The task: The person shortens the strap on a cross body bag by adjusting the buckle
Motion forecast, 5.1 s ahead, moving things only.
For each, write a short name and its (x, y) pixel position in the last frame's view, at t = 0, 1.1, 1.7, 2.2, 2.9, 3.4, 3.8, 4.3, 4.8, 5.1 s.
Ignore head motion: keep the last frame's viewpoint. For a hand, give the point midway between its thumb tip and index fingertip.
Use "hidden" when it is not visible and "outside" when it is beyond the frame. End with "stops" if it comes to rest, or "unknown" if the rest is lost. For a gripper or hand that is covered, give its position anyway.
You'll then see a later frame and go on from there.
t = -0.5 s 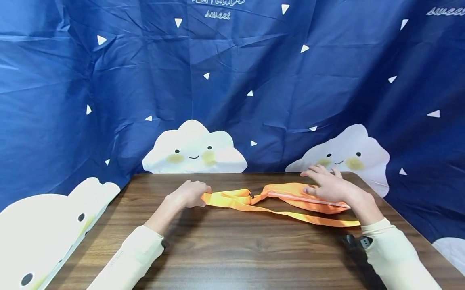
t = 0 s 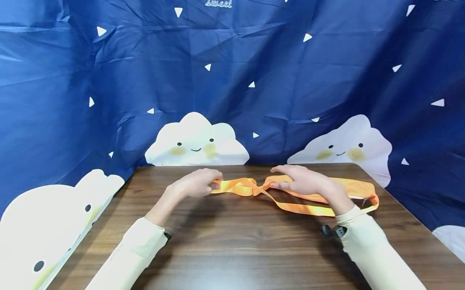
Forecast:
orange cross body bag: (294, 193) (292, 189) (291, 190) (295, 196) (293, 198) (290, 200) stops
left hand: (223, 187) (228, 186) (228, 166) (240, 180) (245, 175) (246, 177) (247, 177) (248, 178) (245, 174) (245, 175)
right hand: (277, 177) (269, 168) (289, 157) (259, 170) (258, 175) (252, 176) (251, 176) (251, 176) (254, 172) (254, 172)

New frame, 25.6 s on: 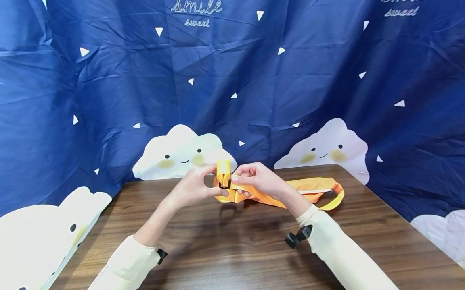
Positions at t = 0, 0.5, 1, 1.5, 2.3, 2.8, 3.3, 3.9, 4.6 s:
right hand: (238, 183) (240, 179) (239, 181) (238, 181) (239, 182) (237, 180) (236, 181) (240, 172) (250, 165)

